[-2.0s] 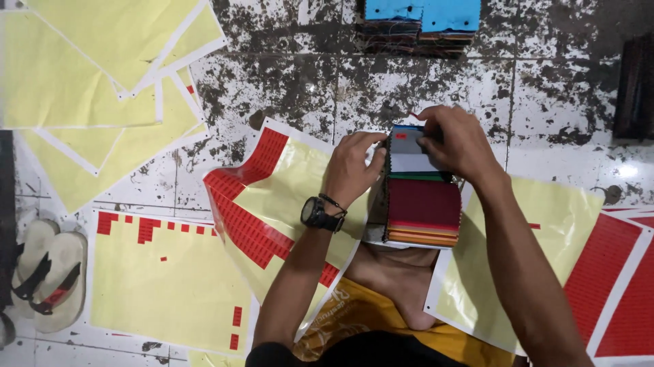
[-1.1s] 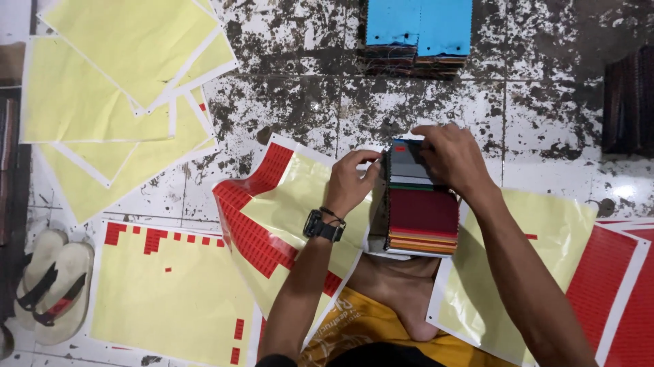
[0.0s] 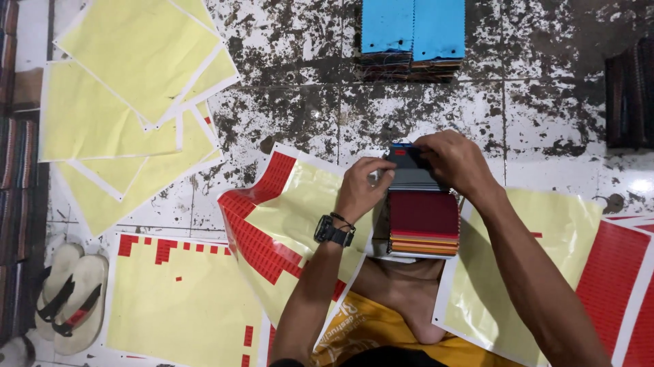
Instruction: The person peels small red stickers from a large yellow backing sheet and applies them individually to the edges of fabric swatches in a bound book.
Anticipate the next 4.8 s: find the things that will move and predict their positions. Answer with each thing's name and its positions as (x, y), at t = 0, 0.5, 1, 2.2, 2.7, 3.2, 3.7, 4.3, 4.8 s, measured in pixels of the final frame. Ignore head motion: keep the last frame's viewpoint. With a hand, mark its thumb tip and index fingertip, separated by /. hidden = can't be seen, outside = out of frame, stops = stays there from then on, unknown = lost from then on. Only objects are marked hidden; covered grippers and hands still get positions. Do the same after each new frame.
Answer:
small red sticker: hidden hidden hidden hidden hidden (386, 146) (371, 151) (399, 157) (401, 156)
left hand: (390, 173)/(394, 167) (386, 170)/(381, 149) (388, 172)/(383, 149) (395, 195)/(400, 179) (380, 163)/(384, 153) (399, 157)/(391, 136) (379, 159)/(374, 142) (387, 178)/(400, 150) (390, 179)/(399, 141)
right hand: (426, 154)/(418, 144) (429, 159)/(420, 162) (426, 161)/(421, 160) (412, 161)/(410, 161) (413, 158)/(408, 160) (408, 164)/(412, 153) (427, 153)/(428, 156) (407, 167)/(405, 166) (406, 165)/(406, 162)

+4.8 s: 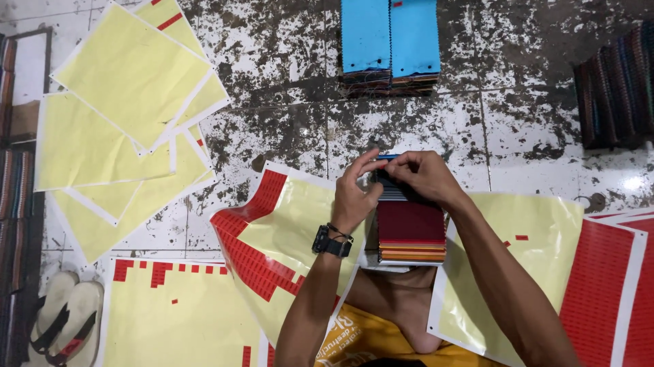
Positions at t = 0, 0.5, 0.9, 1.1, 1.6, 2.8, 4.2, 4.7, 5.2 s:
left hand: (375, 188)/(380, 151) (377, 185)/(377, 148) (360, 180)/(356, 148) (355, 180)/(358, 162) (368, 175)/(381, 163) (372, 170)/(373, 152) (367, 185)/(372, 177) (373, 180)/(385, 174) (374, 180)/(385, 175)
right hand: (389, 174)/(390, 171) (393, 172)/(390, 173) (395, 171)/(394, 171) (395, 171)/(396, 171) (393, 168)/(397, 168) (399, 180)/(394, 177) (397, 174)/(396, 176) (395, 171)/(399, 175) (409, 172)/(415, 159)

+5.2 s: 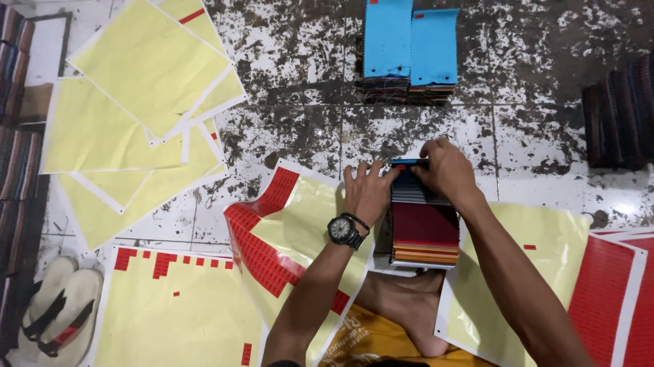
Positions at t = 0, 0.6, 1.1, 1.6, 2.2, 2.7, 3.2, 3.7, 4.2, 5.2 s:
fabric swatch book: (424, 214) (420, 212) (421, 207) (415, 205) (414, 206) stops
small red sticker: hidden hidden hidden hidden hidden hidden hidden (378, 171) (386, 167) (393, 164)
left hand: (385, 176)/(395, 172) (377, 186)/(384, 172) (381, 178)/(388, 168) (377, 172)/(382, 164) (390, 180)/(387, 169) (393, 184)/(380, 156) (386, 188)/(396, 176) (370, 156)/(371, 142) (378, 157)/(379, 144) (368, 160)/(373, 151)
right hand: (418, 171)/(424, 159) (420, 161)/(422, 162) (412, 164)/(411, 154) (413, 161)/(411, 160) (410, 168)/(409, 164) (415, 164)/(421, 167) (413, 162)/(418, 158) (399, 175)/(396, 176) (396, 174)/(394, 172) (403, 170)/(401, 170)

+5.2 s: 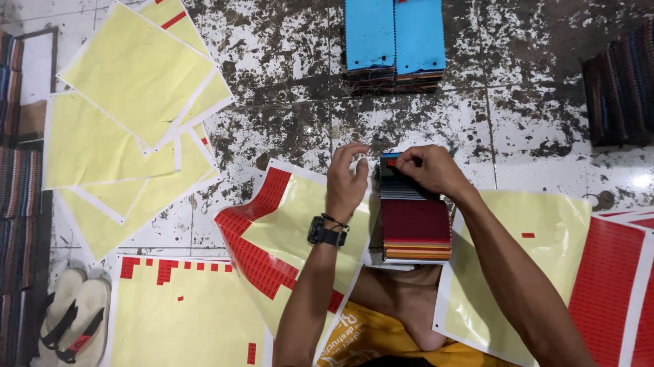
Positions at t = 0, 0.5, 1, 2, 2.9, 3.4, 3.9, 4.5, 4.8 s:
small red sticker: hidden hidden hidden (382, 168) (383, 170) (393, 163) (391, 162) stops
left hand: (363, 160)/(368, 151) (370, 174)/(385, 165) (373, 181)/(387, 173) (393, 143)/(398, 129) (391, 145)/(386, 137) (370, 161)/(371, 156) (374, 172)/(388, 164) (372, 180)/(389, 165) (372, 180)/(387, 166)
right hand: (401, 168)/(399, 168) (398, 169)/(397, 169) (408, 168)/(406, 156) (393, 176)/(386, 173) (390, 177)/(388, 179) (401, 172)/(399, 169) (403, 172)/(397, 170) (411, 161)/(411, 151) (410, 159)/(411, 150)

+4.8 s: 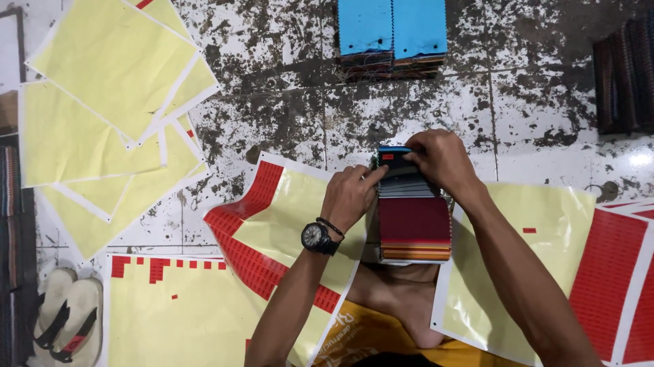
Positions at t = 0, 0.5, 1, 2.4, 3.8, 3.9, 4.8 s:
small red sticker: hidden hidden (374, 171) hidden (392, 168) (392, 167) (393, 161)
left hand: (369, 181)/(386, 166) (371, 181)/(386, 168) (384, 131)/(403, 126) (374, 141)/(382, 139) (374, 170)/(385, 163) (374, 170)/(388, 162) (368, 169)/(376, 165)
right hand: (409, 157)/(410, 147) (414, 154)/(413, 152) (407, 181)/(402, 174) (399, 175)/(395, 177) (402, 166)/(403, 167) (399, 165)/(402, 166) (421, 150)/(425, 158)

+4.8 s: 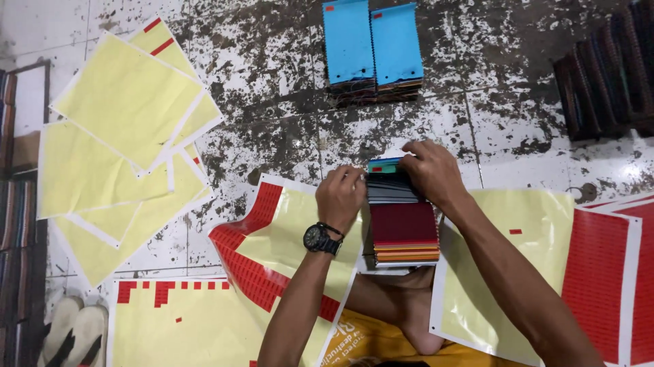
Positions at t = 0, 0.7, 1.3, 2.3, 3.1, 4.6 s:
left hand: (355, 178)/(362, 173) (370, 153)/(372, 181) (372, 155)/(380, 169) (382, 193)/(386, 177) (388, 205)/(390, 200) (352, 147)/(374, 145)
right hand: (401, 158)/(406, 165) (396, 202)/(377, 167) (392, 181)/(379, 162) (399, 192)/(402, 175) (417, 282)/(421, 263) (405, 209)/(404, 178)

